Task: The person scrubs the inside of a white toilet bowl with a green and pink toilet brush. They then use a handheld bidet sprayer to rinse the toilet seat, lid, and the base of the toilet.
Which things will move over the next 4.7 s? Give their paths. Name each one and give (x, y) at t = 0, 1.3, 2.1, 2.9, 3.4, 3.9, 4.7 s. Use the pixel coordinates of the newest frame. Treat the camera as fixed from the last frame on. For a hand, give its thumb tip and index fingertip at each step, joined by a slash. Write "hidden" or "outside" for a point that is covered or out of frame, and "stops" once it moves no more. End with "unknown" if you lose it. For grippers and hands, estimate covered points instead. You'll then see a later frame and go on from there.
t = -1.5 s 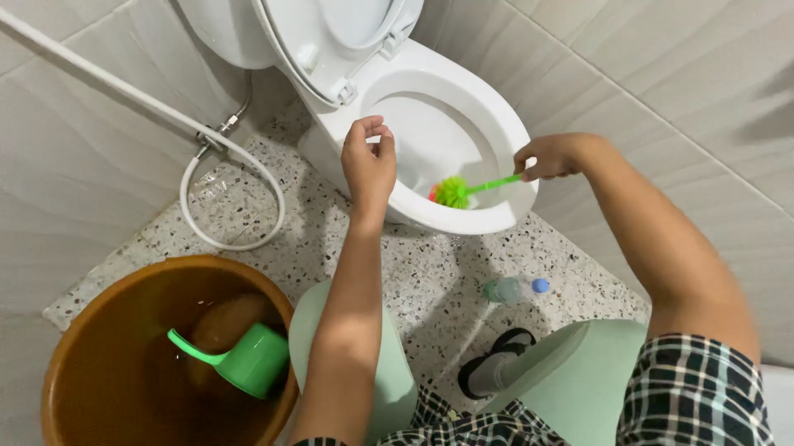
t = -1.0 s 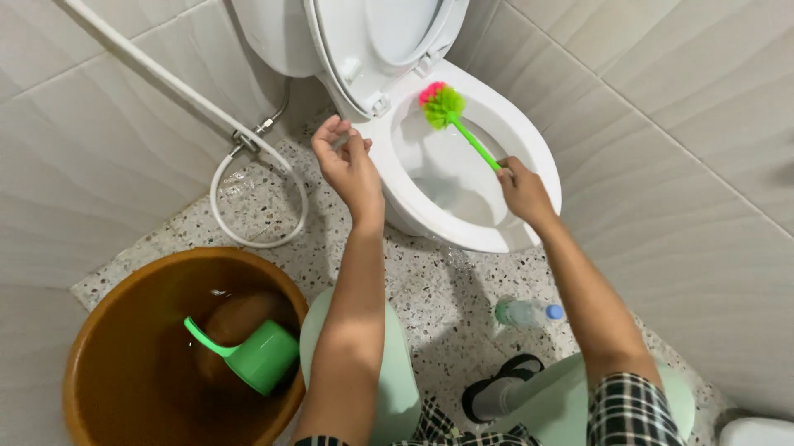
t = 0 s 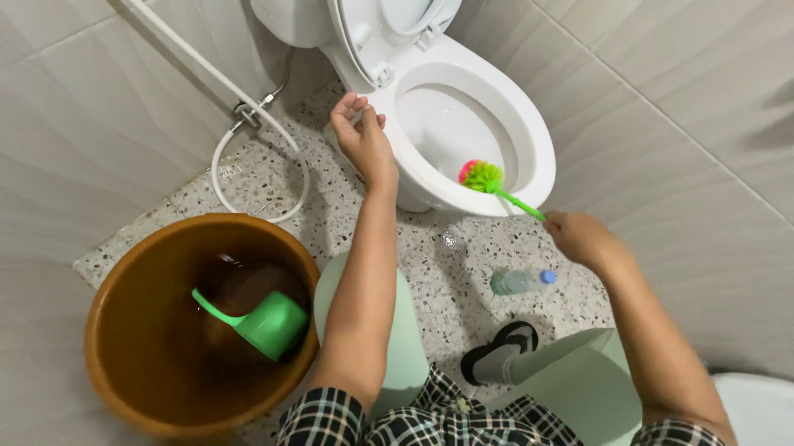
green and pink toilet brush: (501, 193) (481, 191) (505, 137) (502, 194) (471, 186) (443, 171) (445, 178)
left hand: (367, 107)/(356, 95) (432, 131)/(431, 120) (433, 130)/(428, 131) (424, 128)/(416, 142) (404, 120)/(403, 140) stops
right hand: (540, 224)/(537, 224) (534, 177)/(528, 176) (548, 159)/(544, 159) (545, 192)/(536, 193) (502, 193)/(496, 197) (485, 192)/(467, 187) (490, 182)/(473, 183)

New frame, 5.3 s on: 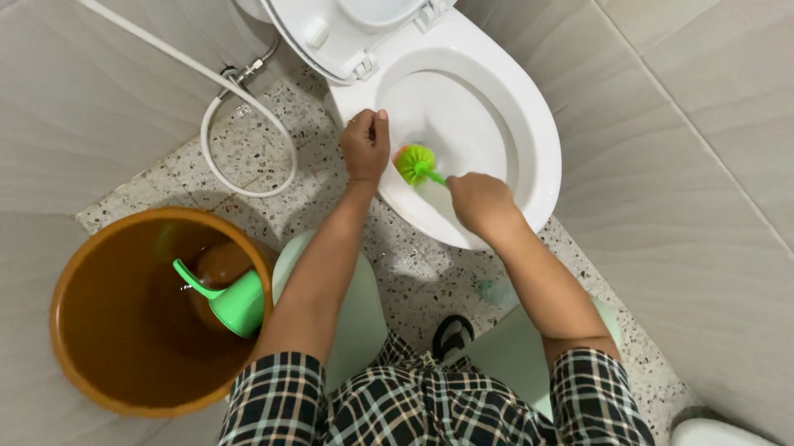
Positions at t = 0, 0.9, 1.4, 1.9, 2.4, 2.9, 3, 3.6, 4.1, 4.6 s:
green and pink toilet brush: (429, 173) (514, 187) (512, 186) (482, 214) (495, 169) (505, 180) (504, 199) (494, 152) (488, 134) (462, 168)
left hand: (383, 111)/(376, 132) (385, 110)/(378, 131) (388, 109)/(382, 127) (388, 104)/(381, 122) (389, 102)/(381, 120) (390, 101)/(381, 118) (392, 101)/(382, 117) (391, 97)/(381, 116) stops
right hand: (464, 192)/(459, 191) (563, 186)/(556, 182) (562, 192)/(560, 189) (527, 243)/(509, 234) (498, 171)/(508, 175) (497, 157)/(509, 186) (497, 145)/(515, 183) (433, 195)/(461, 207) (472, 214)/(491, 198) (529, 171)/(490, 192)

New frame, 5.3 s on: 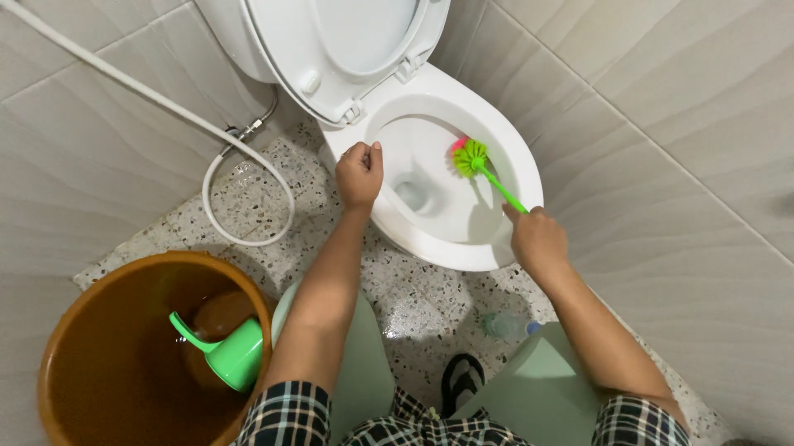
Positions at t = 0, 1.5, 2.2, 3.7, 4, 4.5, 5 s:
green and pink toilet brush: (485, 172) (451, 151) (406, 170) (397, 168) (397, 210) (386, 188) (399, 162)
left hand: (377, 143)/(371, 160) (376, 144)/(367, 164) (364, 144)/(366, 160) (355, 149)/(360, 163) (355, 149)/(358, 164) (350, 143)/(353, 160) (352, 145)/(352, 162)
right hand: (523, 224)/(504, 204) (500, 184)/(484, 165) (448, 205)/(440, 192) (416, 202)/(412, 192) (431, 233)/(422, 218) (413, 217)/(412, 206) (420, 193)/(422, 193)

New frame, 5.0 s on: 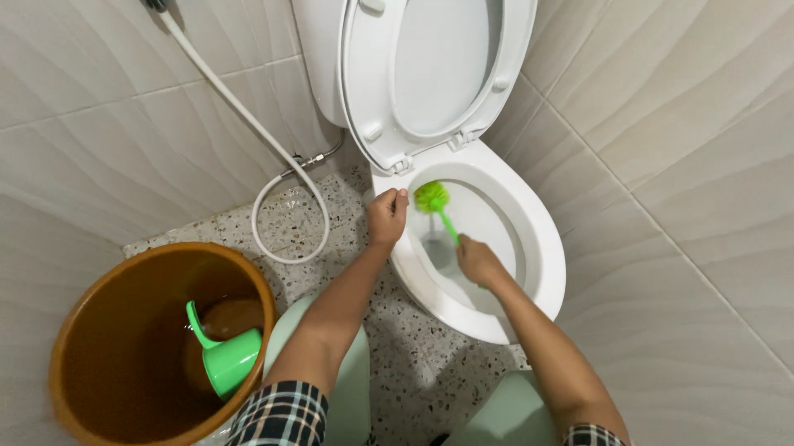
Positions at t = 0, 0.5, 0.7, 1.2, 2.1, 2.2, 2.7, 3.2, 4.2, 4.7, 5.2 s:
green and pink toilet brush: (442, 214) (449, 209) (431, 229) (457, 243) (513, 283) (503, 272) (504, 272) (506, 265) (475, 259) (471, 259) (477, 267)
left hand: (404, 190)/(400, 205) (404, 190)/(402, 205) (406, 191)/(398, 208) (410, 192)/(406, 208) (421, 195)/(412, 211) (423, 194)/(412, 213) (411, 187)/(426, 202) (397, 197)/(424, 211) (412, 222)/(390, 200) (414, 221)/(401, 218) (414, 219)/(406, 221)
right hand: (456, 246)/(457, 247) (466, 239)/(465, 237) (442, 263)/(446, 254) (472, 263)/(477, 271) (552, 253)/(547, 295) (538, 248)/(537, 285) (535, 253)/(537, 285) (529, 253)/(529, 279) (482, 241)/(488, 267) (478, 248)/(490, 271) (483, 253)/(501, 273)

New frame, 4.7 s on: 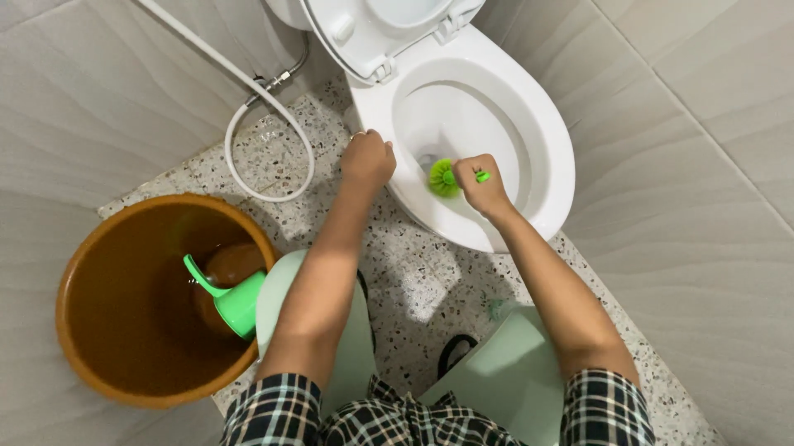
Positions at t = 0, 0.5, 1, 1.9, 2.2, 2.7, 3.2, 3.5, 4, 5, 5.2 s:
green and pink toilet brush: (453, 177) (459, 184) (500, 182) (495, 154) (486, 156) (482, 160) (484, 155) (507, 152) (504, 152) (476, 149) (466, 148)
left hand: (388, 144)/(374, 142) (388, 141)/(380, 145) (388, 139)/(378, 148) (388, 141)/(371, 148) (389, 145)/(374, 154) (389, 145)/(370, 149) (394, 146)/(367, 126) (390, 148)/(367, 134) (389, 151)/(369, 141) (388, 158)/(364, 139) (391, 159)/(366, 135)
right hand: (460, 164)/(474, 187) (465, 169)/(486, 188) (498, 152)/(523, 179) (498, 172)/(513, 191) (518, 166)/(519, 191) (500, 170)/(506, 190) (503, 141)/(507, 172) (528, 136)/(526, 168) (555, 126)/(545, 161) (507, 127)/(501, 158) (480, 134)/(483, 166)

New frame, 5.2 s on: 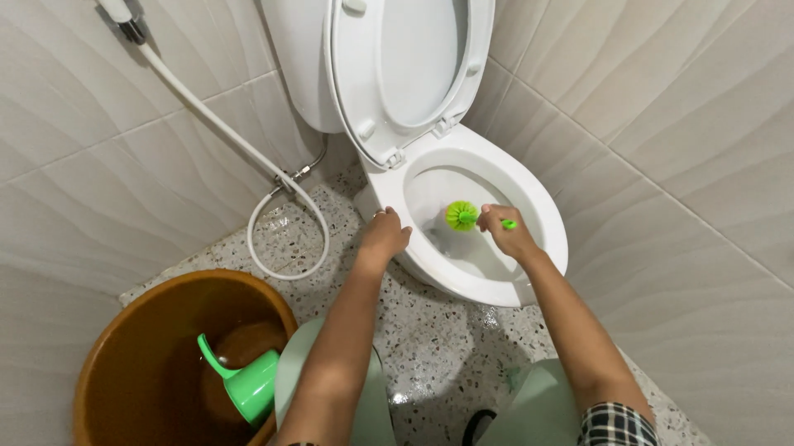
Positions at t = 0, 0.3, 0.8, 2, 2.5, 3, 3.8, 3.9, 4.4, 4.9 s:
green and pink toilet brush: (475, 218) (477, 240) (467, 192) (455, 199) (445, 206) (451, 226) (481, 225) (495, 221) (495, 244) (492, 241)
left hand: (409, 229)/(385, 209) (413, 225)/(388, 203) (419, 223)/(392, 202) (422, 230)/(394, 209) (417, 227)/(404, 225) (412, 228)/(401, 228) (416, 229)/(399, 227) (415, 228)/(396, 223) (426, 228)/(406, 230) (425, 228)/(400, 213)
right hand: (486, 206)/(491, 233) (501, 227)/(499, 241) (492, 188)/(486, 198) (471, 183)/(469, 197) (458, 201)/(455, 213) (456, 214)/(461, 229) (481, 214)/(485, 222) (501, 193)/(501, 215) (548, 214)/(549, 245) (529, 217)/(535, 245)

